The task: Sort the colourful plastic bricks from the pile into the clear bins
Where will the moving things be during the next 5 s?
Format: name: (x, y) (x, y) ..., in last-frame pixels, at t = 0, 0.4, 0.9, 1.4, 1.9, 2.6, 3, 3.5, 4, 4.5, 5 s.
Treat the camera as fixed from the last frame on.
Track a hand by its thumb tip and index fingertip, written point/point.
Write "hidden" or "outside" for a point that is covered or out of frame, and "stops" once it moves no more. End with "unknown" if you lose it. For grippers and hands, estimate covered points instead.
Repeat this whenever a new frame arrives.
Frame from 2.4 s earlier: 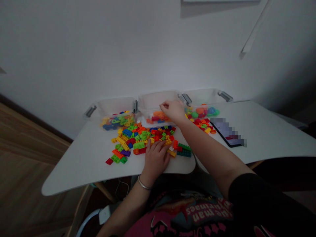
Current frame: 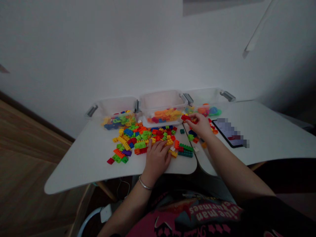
red rectangular brick: (187, 118) (187, 91) (171, 114) stops
small teal brick: (182, 131) (182, 131) (182, 131) (182, 131) (184, 131) (176, 129) (169, 121) (149, 102) (149, 102) (152, 114) (152, 114)
left hand: (170, 152)/(173, 146) (170, 152)/(172, 146) (170, 152)/(172, 146) (170, 152)/(172, 145) (170, 152)/(173, 146) (176, 136)/(174, 129) (170, 124)/(170, 117) (151, 103)/(150, 99) (151, 103)/(150, 99) (152, 103)/(151, 100) (157, 137)/(157, 129)
right hand: (186, 120)/(187, 118) (186, 93)/(187, 92) (171, 101)/(174, 100) (182, 117)/(181, 116) (182, 134)/(181, 129) (178, 131)/(176, 127) (181, 133)/(179, 129) (184, 133)/(181, 132) (182, 134)/(180, 134) stops

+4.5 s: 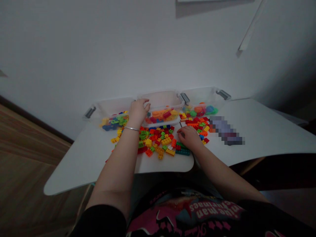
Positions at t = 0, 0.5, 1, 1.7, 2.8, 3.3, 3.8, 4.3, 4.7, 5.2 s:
yellow rectangular brick: (149, 143) (148, 142) (148, 142) (143, 110) (148, 116) (148, 116) (148, 116) (148, 116) (148, 116) hidden
left hand: (149, 104)/(148, 100) (154, 137)/(154, 128) (148, 145)/(151, 140) (143, 112)/(138, 107) (148, 104)/(148, 101) (152, 122)/(152, 118) (158, 135)/(158, 128) (156, 135)/(157, 129) (156, 134)/(157, 131) (147, 116)/(145, 109)

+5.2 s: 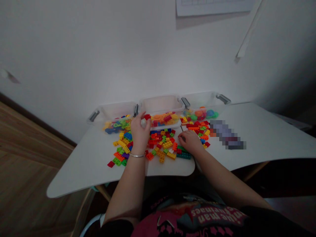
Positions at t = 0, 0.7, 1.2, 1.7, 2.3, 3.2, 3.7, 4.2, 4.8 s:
small red brick: (147, 117) (150, 107) hidden hidden hidden hidden hidden hidden hidden
small yellow brick: hidden hidden hidden hidden hidden (147, 101) (154, 108) hidden hidden
left hand: (149, 120)/(147, 113) (151, 107)/(153, 106) (154, 109)/(156, 104) (161, 135)/(163, 128) (162, 137)/(163, 134) (149, 103)/(148, 98) (157, 108)/(158, 109) (156, 107)/(157, 102) (153, 136)/(153, 131)

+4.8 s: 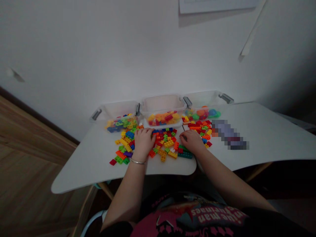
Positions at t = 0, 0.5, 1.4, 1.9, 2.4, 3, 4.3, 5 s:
small orange brick: hidden hidden (146, 117) (150, 106) hidden hidden hidden hidden
long green brick: (185, 149) (185, 149) (185, 149) (185, 149) (185, 149) (185, 149) (184, 141) (190, 97)
left hand: (155, 135)/(154, 130) (155, 136)/(156, 133) (149, 119)/(148, 113) (153, 106)/(153, 104) (154, 109)/(155, 109) (169, 141)/(170, 134) stops
right hand: (181, 137)/(180, 137) (181, 136)/(180, 137) (181, 136)/(180, 137) (181, 136)/(180, 137) (181, 136)/(180, 137) (181, 134)/(179, 134) (182, 142)/(182, 140) (187, 101)/(193, 89)

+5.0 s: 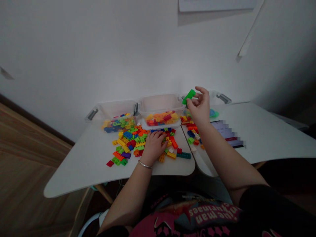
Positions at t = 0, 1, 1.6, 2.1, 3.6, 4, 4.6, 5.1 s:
long green brick: (189, 97) (178, 111) stops
right hand: (187, 101)/(193, 89) (183, 110)/(181, 106) (176, 134)/(170, 130) (177, 133)/(176, 132) (173, 105)/(171, 106) (173, 105)/(171, 103) (175, 135)/(170, 132) (175, 135)/(173, 132)

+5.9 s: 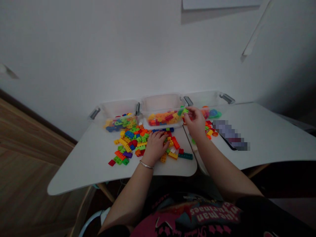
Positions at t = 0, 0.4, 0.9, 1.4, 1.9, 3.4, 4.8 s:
small lime green brick: (185, 111) (178, 98) hidden hidden hidden hidden hidden
small orange brick: hidden hidden hidden hidden (174, 138) (177, 100) hidden
right hand: (184, 114)/(185, 109) (178, 100)/(176, 97) (176, 103)/(173, 103) (174, 122)/(171, 121) (176, 139)/(172, 138) (177, 102)/(179, 99) (173, 137)/(171, 135)

